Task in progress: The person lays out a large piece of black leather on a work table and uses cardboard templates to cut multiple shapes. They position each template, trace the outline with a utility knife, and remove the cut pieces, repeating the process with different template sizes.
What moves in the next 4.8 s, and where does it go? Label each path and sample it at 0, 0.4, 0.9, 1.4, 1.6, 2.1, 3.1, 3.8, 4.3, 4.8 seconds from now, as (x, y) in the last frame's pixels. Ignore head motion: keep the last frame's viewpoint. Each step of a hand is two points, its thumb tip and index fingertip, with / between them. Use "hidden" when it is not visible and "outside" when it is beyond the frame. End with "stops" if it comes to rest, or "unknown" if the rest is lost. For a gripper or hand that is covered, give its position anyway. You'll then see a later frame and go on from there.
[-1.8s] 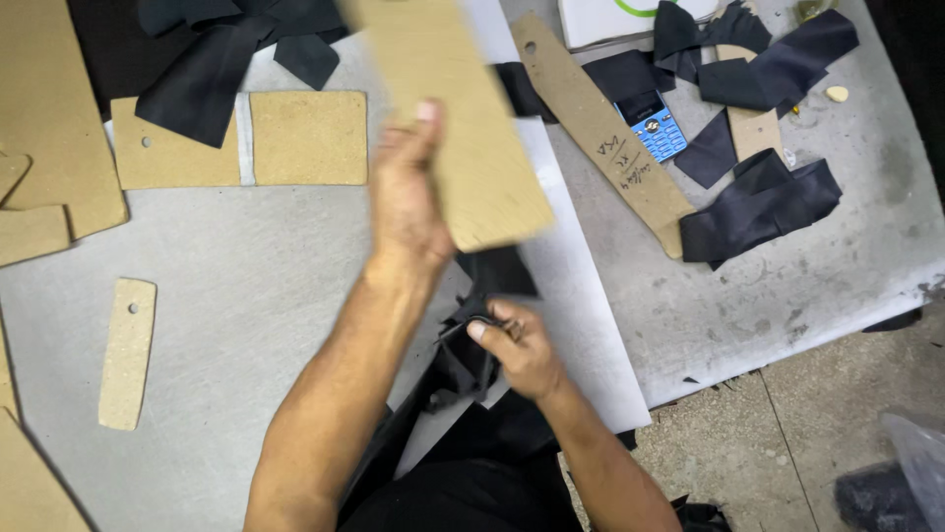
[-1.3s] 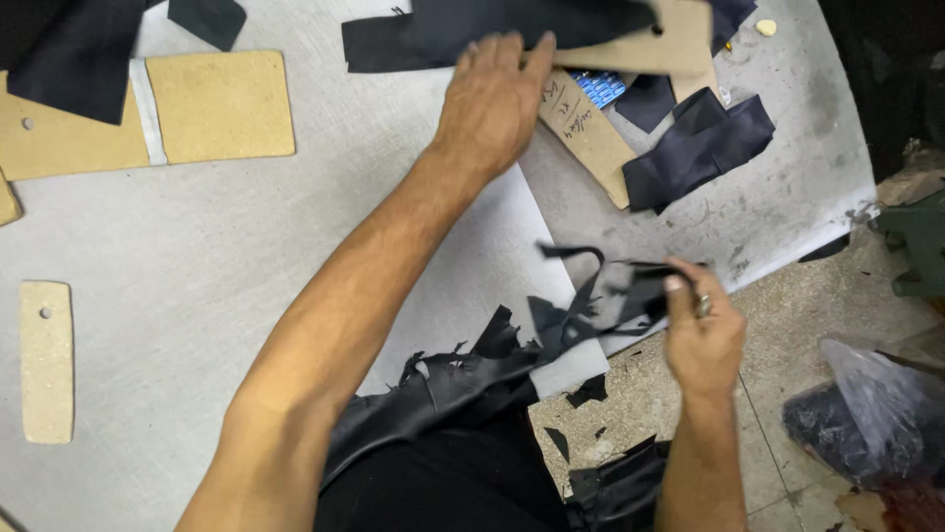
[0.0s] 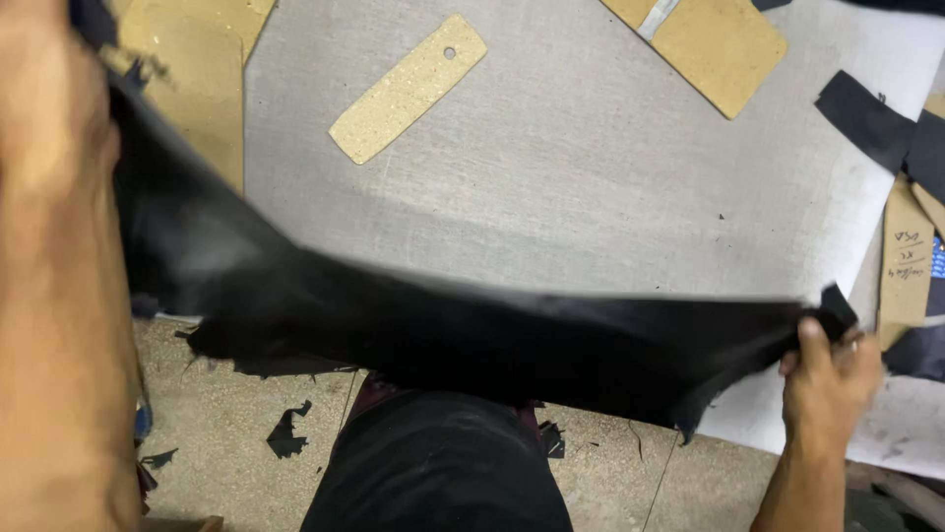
large black leather hide: (458, 332) (513, 274) (518, 269) (535, 299) (516, 299) (559, 310) (513, 299) (462, 295) (555, 351) (555, 351)
long rectangular cardboard template: (192, 30) (192, 30) (192, 30) (192, 30) (192, 30) (192, 30) (192, 30) (192, 30) (192, 30) (136, 191)
metal utility knife: (850, 343) (890, 185) (871, 259) stops
small narrow cardboard template: (408, 89) (408, 89) (408, 89) (408, 89) (408, 89) (408, 89) (408, 89) (408, 89) (410, 85) (462, 16)
medium rectangular cardboard template: (192, 103) (192, 103) (192, 103) (192, 103) (192, 103) (192, 103) (192, 103) (81, 102) outside (45, 242)
right hand: (811, 327)/(827, 328) (842, 181)/(885, 171) (757, 349)/(782, 349) (749, 421)/(768, 436) (678, 377)/(700, 370) (673, 250)/(733, 198) (681, 239)/(740, 200) (393, 273)/(380, 206) (417, 143)/(396, 81) (470, 131)/(482, 90)

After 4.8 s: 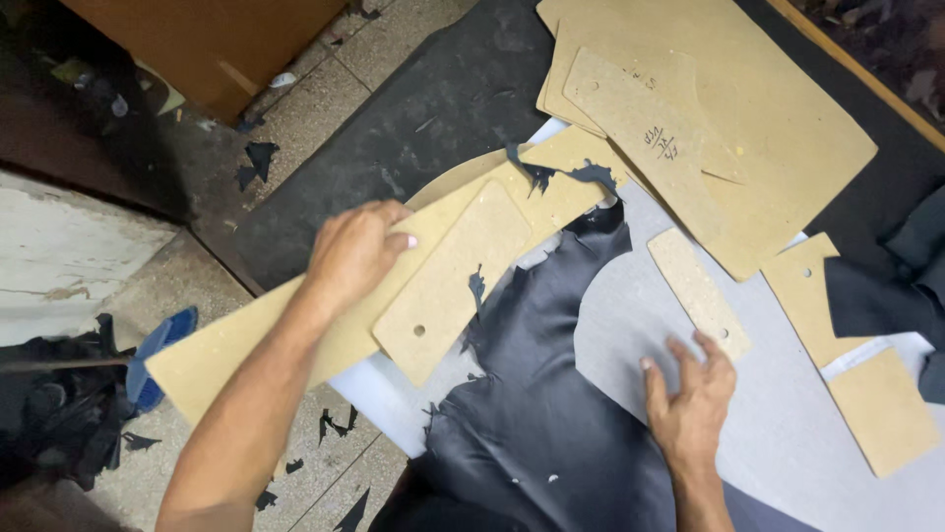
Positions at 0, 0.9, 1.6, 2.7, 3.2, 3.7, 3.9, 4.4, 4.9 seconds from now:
large black leather hide: (546, 436) (546, 436) (546, 436) (546, 436) (546, 436) (546, 436) (546, 436) (567, 483) (539, 482)
long rectangular cardboard template: (384, 273) (431, 276) outside outside outside (679, 506) (649, 483) (701, 524) outside
left hand: (406, 241)/(404, 219) (391, 261)/(403, 241) (602, 527)/(624, 522) outside/(663, 483) outside (474, 410)/(484, 379) (485, 398)/(500, 373) (479, 367)/(462, 351) (507, 385)/(487, 375)
right hand: (656, 366)/(682, 344) outside outside unknown

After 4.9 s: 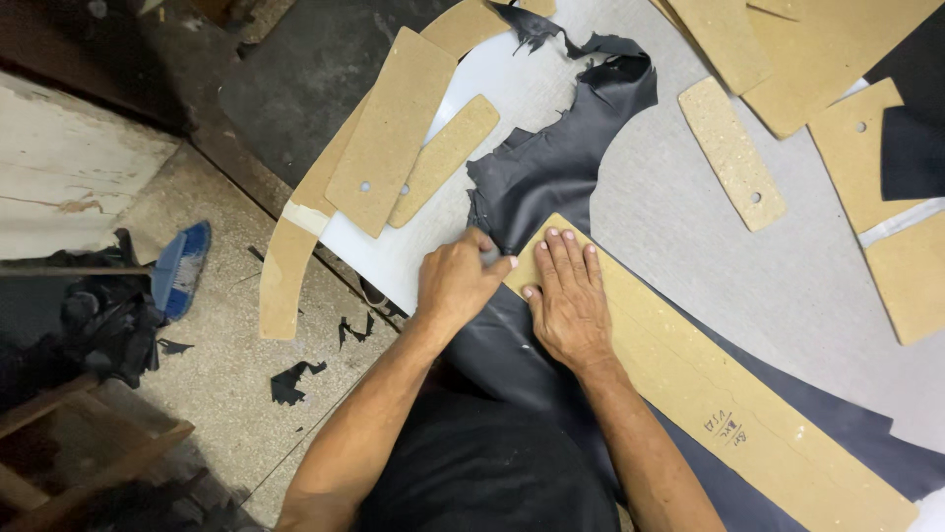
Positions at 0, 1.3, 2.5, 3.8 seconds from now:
large black leather hide: (546, 377) (530, 357) (504, 343) (657, 438)
long rectangular cardboard template: (709, 396) (665, 371) (670, 360) (626, 338)
left hand: (511, 261)/(490, 253) (469, 212)/(456, 214) (479, 253)/(466, 254) (434, 240)/(450, 219)
right hand: (526, 290)/(543, 244) (504, 286)/(518, 237) (504, 274)/(519, 228) (762, 515)/(795, 509)

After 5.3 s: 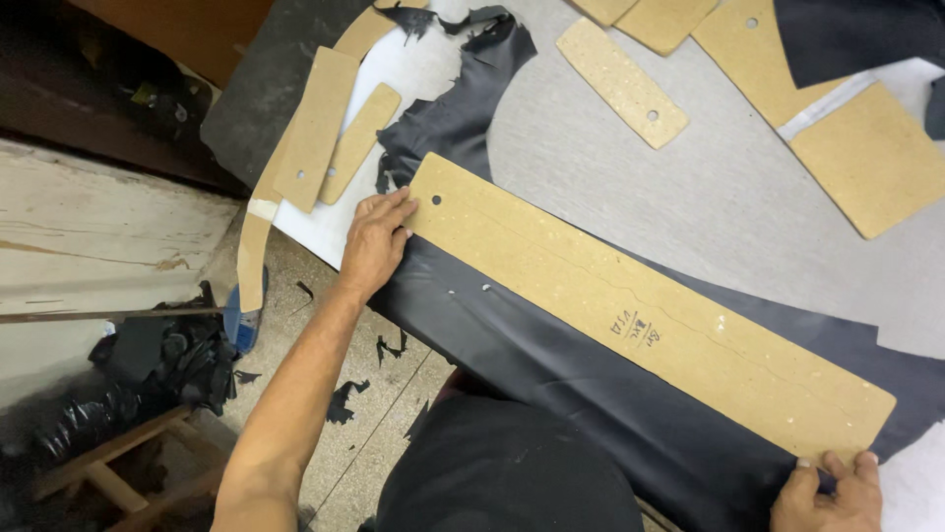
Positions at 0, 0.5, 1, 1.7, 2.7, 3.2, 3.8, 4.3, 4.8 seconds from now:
long rectangular cardboard template: (642, 310) (558, 251) (654, 288) (552, 279) (610, 291) (614, 296) (613, 308) (582, 288) (586, 286)
metal utility knife: outside outside outside outside (877, 291) (454, 155) (604, 239) outside (890, 437)
left hand: (407, 234)/(415, 201) (455, 209)/(446, 199) (500, 247)/(466, 169) (473, 252)/(439, 171) (534, 304)/(523, 228) (544, 273)/(498, 201) (504, 279)/(456, 182) (561, 274)/(565, 199) (801, 437)/(838, 387)

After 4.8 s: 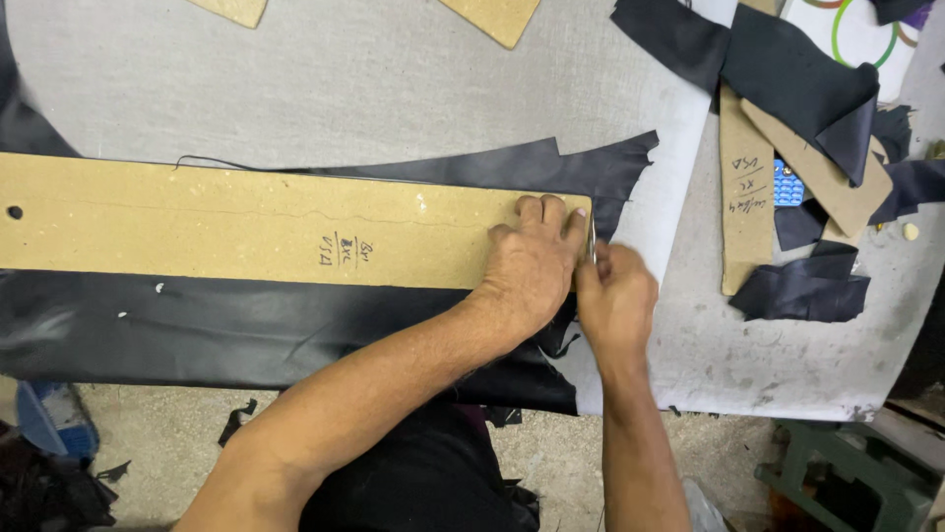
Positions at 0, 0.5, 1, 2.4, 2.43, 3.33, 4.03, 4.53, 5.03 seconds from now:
large black leather hide: (266, 328) (266, 328) (266, 328) (266, 328) (266, 328) (266, 328) (266, 328) (319, 322) (264, 333)
long rectangular cardboard template: (288, 226) (292, 218) (341, 228) (338, 234) (341, 235) (312, 230) outside hidden hidden
metal utility knife: (592, 241) (375, 232) (145, 222) (81, 268) (80, 265) (612, 285) outside (611, 252) (683, 242)
rectangular black leather panel: hidden hidden hidden hidden hidden hidden (330, 196) (344, 216) (414, 226)
ragged black leather offcut: hidden hidden hidden hidden hidden hidden hidden outside (35, 45)
left hand: (554, 271)/(565, 209) (464, 282)/(486, 257) (181, 155)/(207, 165) (163, 183)/(232, 167) (159, 184)/(227, 168) (61, 225)/(131, 179) unknown
right hand: (587, 268)/(592, 263) (688, 302)/(699, 306) (157, 246)/(176, 230) (144, 298)/(101, 259) (151, 297)/(108, 260) (603, 285)/(630, 257) outside (582, 258)/(609, 270) (662, 243)/(681, 252)

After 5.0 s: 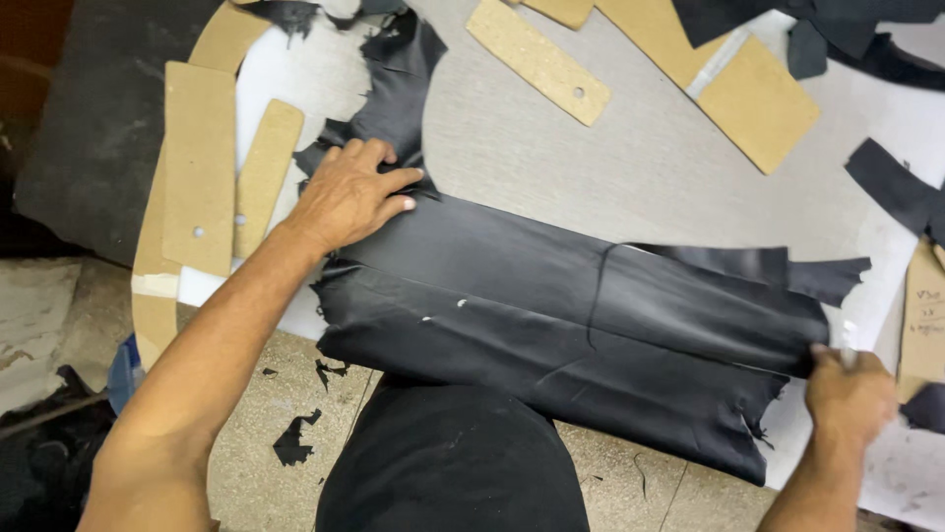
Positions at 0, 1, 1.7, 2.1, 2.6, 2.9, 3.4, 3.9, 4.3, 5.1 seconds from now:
metal utility knife: (848, 352) (615, 260) (655, 379) (629, 397) (648, 428) (845, 356) outside outside hidden hidden
rectangular black leather panel: (591, 288) (487, 268) (510, 319) (496, 312) (522, 346) (736, 348) (913, 180) outside stops
ragged black leather offcut: (391, 103) (409, 126) (409, 126) (457, 151) (406, 136) (370, 77) (471, 119) (471, 119) (471, 119) (543, 88)
tapered black leather offcut: (753, 266) (443, 220) (313, 121) (372, 170) (372, 170) (372, 170) (372, 170) (372, 170) (372, 170) (410, 192)
left hand: (408, 206)/(415, 176) (546, 241)/(548, 207) (280, 43)/(269, 49) (525, 255)/(531, 246) (347, 114)/(340, 115) (405, 150)/(408, 138) (723, 237)/(718, 227) outside (331, 177)/(327, 166) (403, 221)/(404, 181)
right hand: (818, 348)/(832, 359) (582, 265)/(623, 260) (621, 373)/(629, 380) (608, 377)/(613, 369) (639, 420)/(627, 397) (822, 352)/(835, 337) outside outside (701, 272)/(694, 261) (619, 89)/(624, 94)

